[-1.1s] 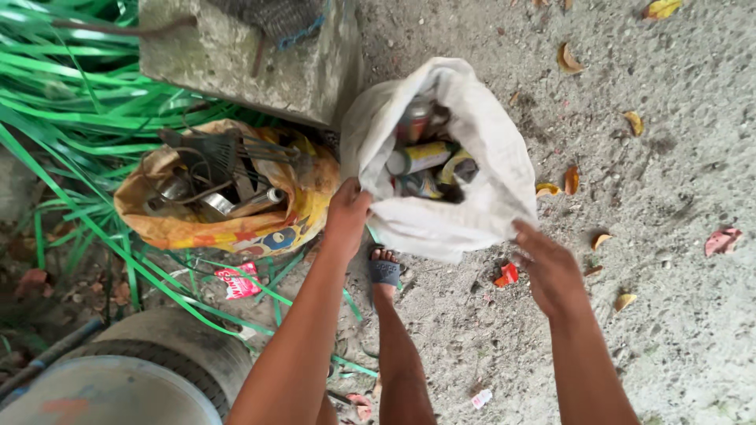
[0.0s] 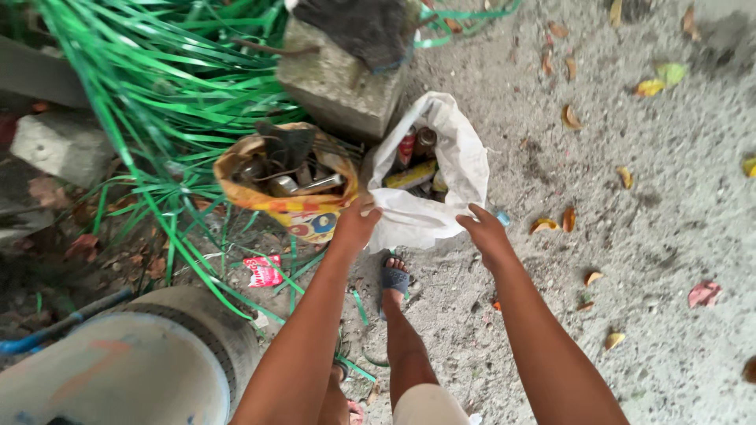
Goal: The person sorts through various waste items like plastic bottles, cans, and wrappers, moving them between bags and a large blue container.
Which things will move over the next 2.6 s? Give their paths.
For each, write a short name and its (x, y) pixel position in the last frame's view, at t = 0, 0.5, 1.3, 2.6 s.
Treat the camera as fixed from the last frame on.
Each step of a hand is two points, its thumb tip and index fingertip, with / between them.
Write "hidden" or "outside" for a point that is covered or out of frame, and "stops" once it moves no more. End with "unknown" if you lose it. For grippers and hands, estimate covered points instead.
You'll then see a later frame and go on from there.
white sack of cans: (428, 174) (405, 199) (405, 199) hidden
left hand: (380, 210)/(372, 199) (207, 293)/(202, 279) outside outside
right hand: (459, 218)/(470, 206) (245, 297)/(242, 277) outside outside

